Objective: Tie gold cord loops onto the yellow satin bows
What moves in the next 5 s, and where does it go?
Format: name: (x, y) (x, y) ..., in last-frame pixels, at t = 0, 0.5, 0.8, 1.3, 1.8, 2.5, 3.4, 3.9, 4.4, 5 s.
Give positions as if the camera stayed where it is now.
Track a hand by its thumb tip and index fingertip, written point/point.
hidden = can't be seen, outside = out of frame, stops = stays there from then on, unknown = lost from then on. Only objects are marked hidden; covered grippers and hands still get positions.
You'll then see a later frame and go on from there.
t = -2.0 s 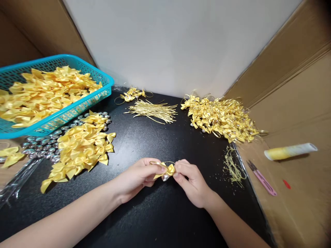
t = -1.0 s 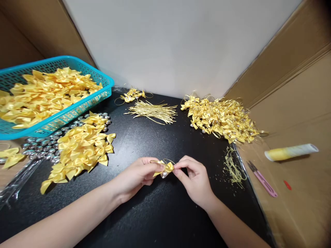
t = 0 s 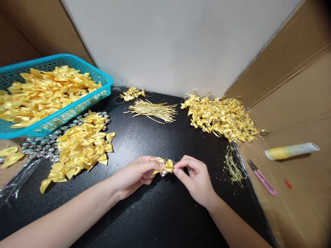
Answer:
gold cord: (172, 163) (172, 162) (173, 162) (167, 174) (165, 174) (167, 162) (175, 176) (173, 168) stops

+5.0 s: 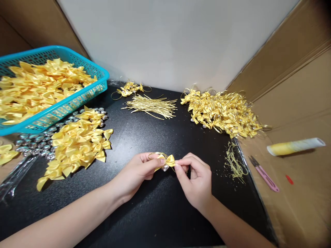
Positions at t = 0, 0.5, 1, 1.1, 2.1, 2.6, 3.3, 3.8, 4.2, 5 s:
gold cord: (173, 166) (173, 166) (173, 165) (173, 165) (173, 165) (173, 164) (172, 164) (159, 158) (159, 157) (158, 153)

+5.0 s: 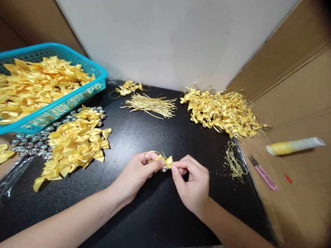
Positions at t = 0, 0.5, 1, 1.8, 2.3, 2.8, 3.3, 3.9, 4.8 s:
yellow satin bow with silver bell: (166, 163) (166, 162) (166, 162) (165, 162) (166, 163) (165, 162) (165, 161) (168, 162) (161, 151)
gold cord: (157, 153) (157, 153) (158, 158) (156, 159) (156, 160) (156, 161) (156, 162) (167, 167) (182, 159)
left hand: (167, 161)/(160, 169) (167, 161)/(161, 168) (167, 161)/(162, 167) (168, 162)/(162, 167) (167, 164)/(162, 169) (167, 165)/(163, 169) (169, 162)/(163, 169) (168, 166)/(169, 167) (163, 151)/(160, 158)
right hand: (177, 166)/(173, 173) (175, 166)/(171, 172) (175, 165)/(173, 171) (175, 164)/(173, 170) (177, 165)/(173, 172) (173, 165)/(170, 170) (177, 161)/(173, 166) (174, 163)/(171, 165) (217, 171)/(220, 175)

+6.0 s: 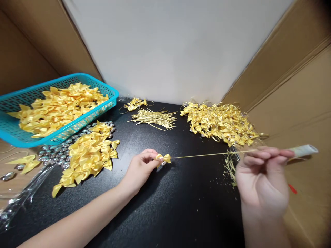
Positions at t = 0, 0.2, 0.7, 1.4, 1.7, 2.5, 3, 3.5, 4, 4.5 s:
yellow satin bow with silver bell: (163, 159) (164, 159) (163, 159) (164, 163) (169, 172) (167, 175) (167, 162) (166, 162) (167, 163) (170, 165)
gold cord: (209, 154) (215, 155) (223, 154) (221, 157) (219, 163) (213, 161) (186, 174) (162, 209) (170, 186) (164, 184)
left hand: (165, 158)/(162, 166) (165, 159)/(162, 165) (166, 158)/(165, 161) (167, 163)/(163, 165) (170, 173)/(172, 168) (166, 176)/(167, 181) (169, 162)/(163, 161) (168, 162)/(166, 163) (166, 166)/(165, 162) (168, 168)/(168, 165)
right hand: (278, 156)/(291, 156) (296, 158)/(313, 158) (321, 153)/outside (301, 155)/(314, 154) (292, 152)/(302, 152) (285, 148)/(294, 147) (203, 177)/(198, 178) (161, 192)/(159, 194) (189, 163)/(188, 166) (169, 172)/(169, 176)

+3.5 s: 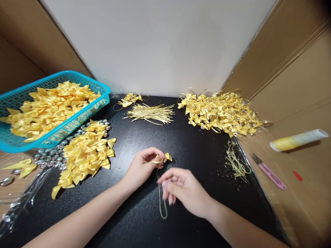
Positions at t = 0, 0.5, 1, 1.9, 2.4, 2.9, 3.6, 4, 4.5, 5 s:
gold cord: (161, 205) (168, 182) (162, 180) (163, 181) (207, 171) (164, 150) stops
right hand: (158, 189)/(157, 190) (186, 158)/(186, 160) (167, 167)/(168, 172) (170, 169)/(171, 175) (290, 158)/(290, 161) (177, 169)/(178, 175) (171, 167)/(171, 172) (171, 165)/(171, 172) stops

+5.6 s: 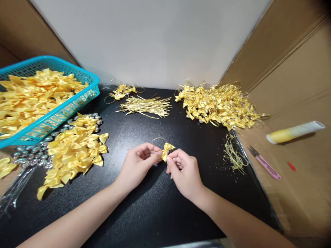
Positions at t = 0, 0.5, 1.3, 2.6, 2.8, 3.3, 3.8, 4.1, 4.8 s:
gold cord: (158, 138) (157, 139) (158, 137) (159, 140) (158, 141) (155, 152) (153, 152) (156, 151) (155, 147)

